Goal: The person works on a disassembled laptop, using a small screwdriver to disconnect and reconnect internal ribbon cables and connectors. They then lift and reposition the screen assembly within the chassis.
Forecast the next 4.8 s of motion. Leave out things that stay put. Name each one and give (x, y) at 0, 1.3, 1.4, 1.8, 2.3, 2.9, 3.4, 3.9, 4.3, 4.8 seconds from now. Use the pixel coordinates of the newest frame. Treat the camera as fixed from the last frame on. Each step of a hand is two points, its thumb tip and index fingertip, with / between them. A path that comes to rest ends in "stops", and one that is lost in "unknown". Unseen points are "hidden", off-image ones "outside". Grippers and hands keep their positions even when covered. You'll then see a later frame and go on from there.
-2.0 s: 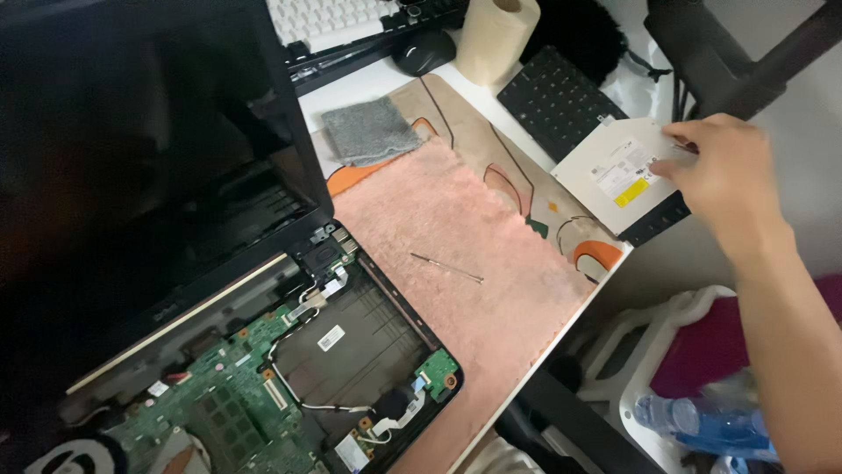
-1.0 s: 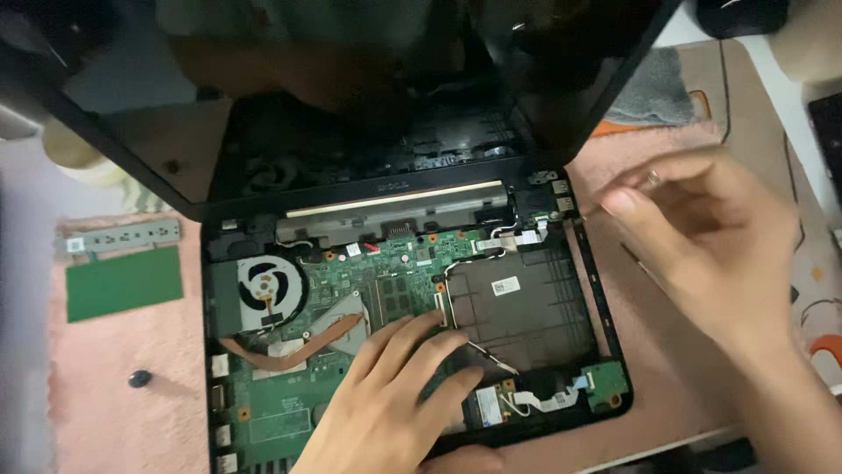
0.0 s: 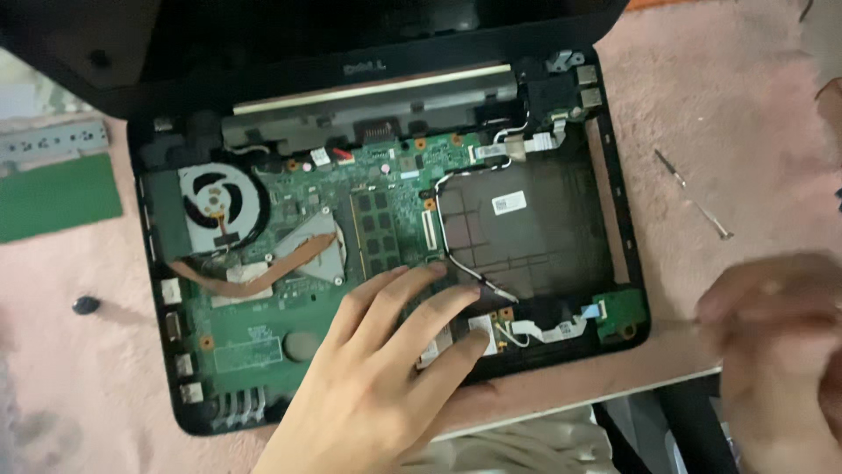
small metal screwdriver: hidden (547, 399) (548, 396) (546, 403) (549, 397) (564, 394) (592, 391) (573, 353) (542, 379) (543, 373)
left hand: (476, 352)/(476, 340) (460, 363)/(475, 349) (462, 362)/(474, 349) (472, 373)/(475, 348) (479, 373)/(477, 351) (465, 378)/(471, 358) (486, 368)/(467, 339) (487, 367)/(471, 337) (487, 367)/(475, 345) (476, 363)/(475, 338)
right hand: (786, 311)/(729, 306) (526, 385)/(529, 373) (525, 381)/(532, 374) (521, 380)/(525, 384) (524, 380)/(529, 371) (552, 389)/(549, 356) (565, 379)/(570, 336) (565, 349)/(551, 324) (530, 367)/(519, 344) (533, 362)/(526, 338)

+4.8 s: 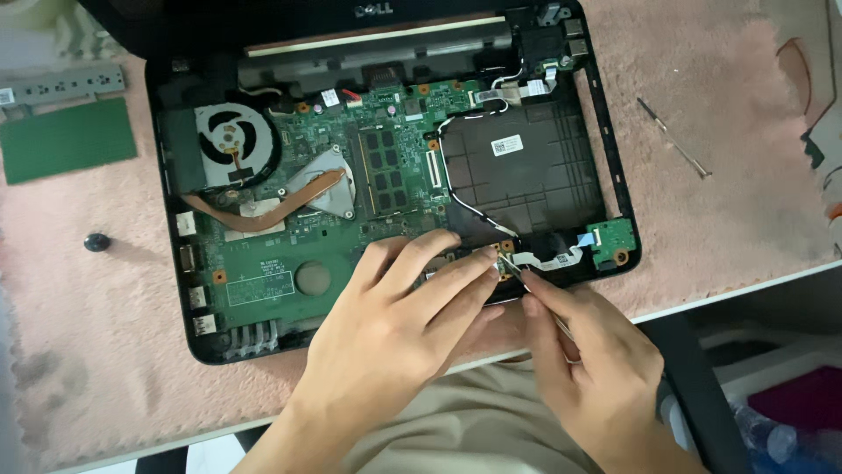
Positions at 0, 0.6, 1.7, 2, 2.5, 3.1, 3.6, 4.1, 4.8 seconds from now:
small metal screwdriver: (547, 309) (551, 310) (598, 272) (603, 266) (554, 193) (564, 267) (552, 272) (594, 287) (625, 221)
white zigzag ribbon cable with blue tab: (551, 262) (551, 262) (551, 262) (551, 262) (551, 262) (551, 262) (533, 257) (537, 258) (549, 263)
left hand: (485, 293)/(483, 273) (493, 298)/(484, 274) (498, 304)/(484, 276) (491, 296)/(477, 276) (499, 300)/(475, 278) (507, 304)/(479, 276) (513, 304)/(487, 261) (505, 298)/(506, 260) (485, 282)/(488, 278)
right hand: (537, 301)/(529, 277) (537, 296)/(527, 272) (602, 290)/(600, 260) (585, 277)/(593, 248) (518, 203)/(517, 192) (548, 282)/(529, 272) (541, 277)/(535, 267) (564, 283)/(557, 274) (647, 236)/(611, 204)

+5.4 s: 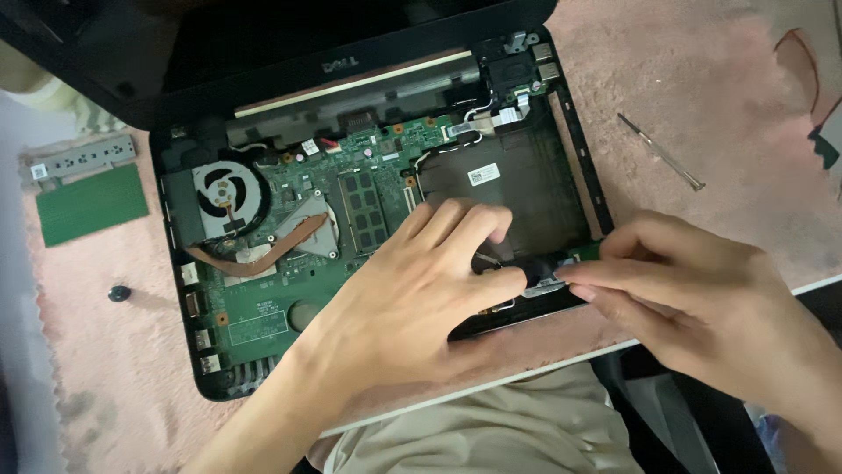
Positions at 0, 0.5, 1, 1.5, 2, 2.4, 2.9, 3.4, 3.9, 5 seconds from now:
small metal screwdriver: (571, 275) (526, 284) (556, 265) (552, 287) (557, 274) (525, 278) (565, 291) (575, 295) (560, 290) (577, 216)
black and white antenna wires: (420, 182) (420, 182) (420, 182) (420, 182) (471, 248) (456, 241) (471, 250) (476, 258) (461, 242) (524, 245)
white zigzag ribbon cable with blue tab: (542, 287) (542, 287) (542, 287) (516, 284) (523, 285) (542, 284) (546, 308) (533, 290) (522, 299) (522, 292)
left hand: (517, 325)/(494, 298) (514, 334)/(479, 276) (510, 345)/(479, 277) (507, 335)/(474, 281) (500, 330)/(472, 311) (498, 326)/(489, 288) (503, 308)/(496, 304) (505, 266)/(499, 263) (518, 241)/(508, 247) (515, 213)/(491, 222)
right hand: (598, 293)/(564, 269) (557, 293)/(534, 278) (570, 290)/(565, 252) (550, 298)/(531, 280) (546, 293)/(546, 293) (511, 288)/(520, 302) (552, 316)/(564, 327) (552, 318)/(524, 276) (551, 305)/(533, 282) (548, 235)/(563, 219)

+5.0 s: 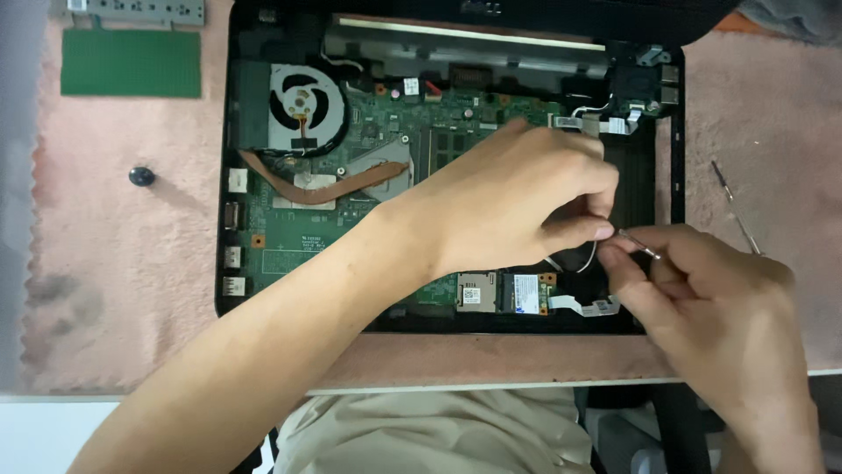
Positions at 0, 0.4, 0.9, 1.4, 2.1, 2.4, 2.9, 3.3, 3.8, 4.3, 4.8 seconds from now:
small metal screwdriver: (646, 249) (645, 249) (668, 228) (684, 202) (737, 186) (617, 226) (565, 216) (560, 203) (580, 170) (594, 117) (589, 171)
black and white antenna wires: (579, 261) (586, 258) (582, 254) (563, 244) (577, 186) (552, 173) (523, 224) (520, 219) (531, 203) (548, 139) (550, 82)
left hand: (605, 229)/(578, 230) (606, 241)/(581, 245) (606, 228)/(587, 233) (631, 209)/(622, 193) (541, 240)/(565, 228) (537, 220)/(540, 216) (490, 191)/(503, 160) (493, 194)/(501, 165) (488, 194)/(508, 167) (528, 161)/(509, 161) (523, 111)/(506, 118)
right hand: (612, 259)/(627, 247) (616, 262)/(631, 257) (631, 243)/(710, 283) (627, 204)/(641, 209) (649, 191)/(642, 192) (572, 256)/(556, 213) (533, 235)/(531, 241) (525, 218)/(520, 253) (534, 192)/(559, 240) (552, 126)/(546, 155) (588, 184)/(561, 157)

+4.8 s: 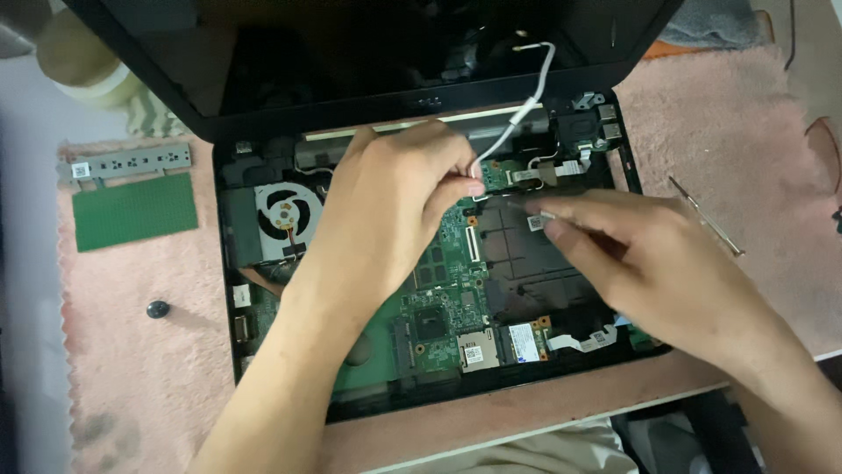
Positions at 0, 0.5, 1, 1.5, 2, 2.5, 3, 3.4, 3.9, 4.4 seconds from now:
small metal screwdriver: (550, 216) (550, 232) (513, 243) (509, 246) (510, 245) (520, 251) (507, 251) stops
black and white antenna wires: (497, 142) (527, 152) (540, 155) (550, 144) (475, 118) (634, 90) (590, 96) (536, 93) (582, 89) (625, 94)
left hand: (476, 179)/(462, 189) (505, 190)/(487, 200) (498, 168)/(469, 198) (513, 166)/(497, 178) (477, 142)/(456, 177) (568, 125)/(578, 135) (582, 116)/(566, 130) (540, 114)/(513, 140) (580, 90)/(552, 115) (628, 102)/(597, 128)
right hand: (551, 230)/(523, 206) (540, 248)/(519, 219) (523, 256)/(504, 236) (520, 260)/(494, 241) (522, 260)/(497, 238) (525, 257)/(509, 258) (520, 263)/(495, 242) stops

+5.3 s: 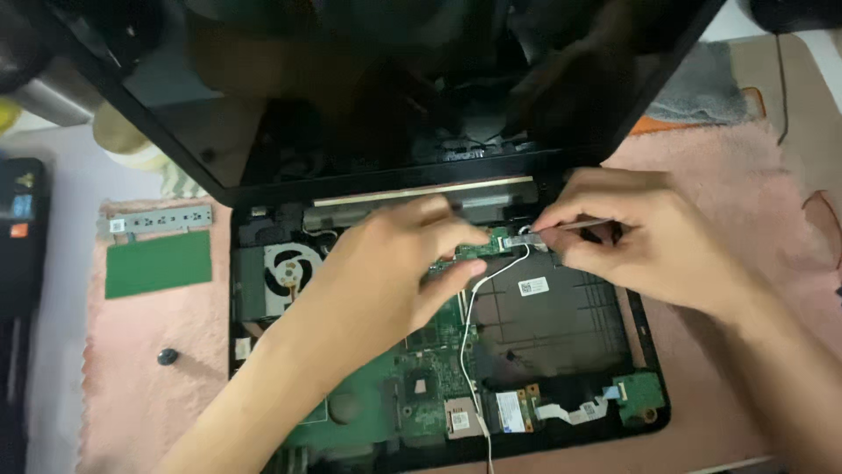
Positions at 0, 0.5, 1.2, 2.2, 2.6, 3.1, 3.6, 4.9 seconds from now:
small metal screwdriver: (579, 224) (561, 234) (555, 198) (534, 241) (573, 223) (575, 261) (574, 273) (578, 248)
black and white antenna wires: (466, 336) (466, 336) (466, 336) (466, 336) (466, 336) (466, 336) (463, 339) (447, 358)
short taped white ribbon cable: (537, 240) (537, 240) (537, 240) (527, 243) (541, 231) (552, 269) (553, 282) (546, 257)
left hand: (480, 269)/(481, 244) (478, 263)/(479, 253) (477, 259)/(502, 239) (478, 260)/(474, 256) (476, 261)/(489, 251) (478, 261)/(490, 249) (492, 289)/(463, 284) (514, 291)/(511, 289)
right hand: (547, 238)/(532, 233) (539, 243)/(527, 237) (564, 217)/(547, 187) (527, 256)/(517, 233) (548, 242)/(539, 218) (566, 284)/(539, 265) (563, 292)/(545, 282) (542, 247)/(544, 232)

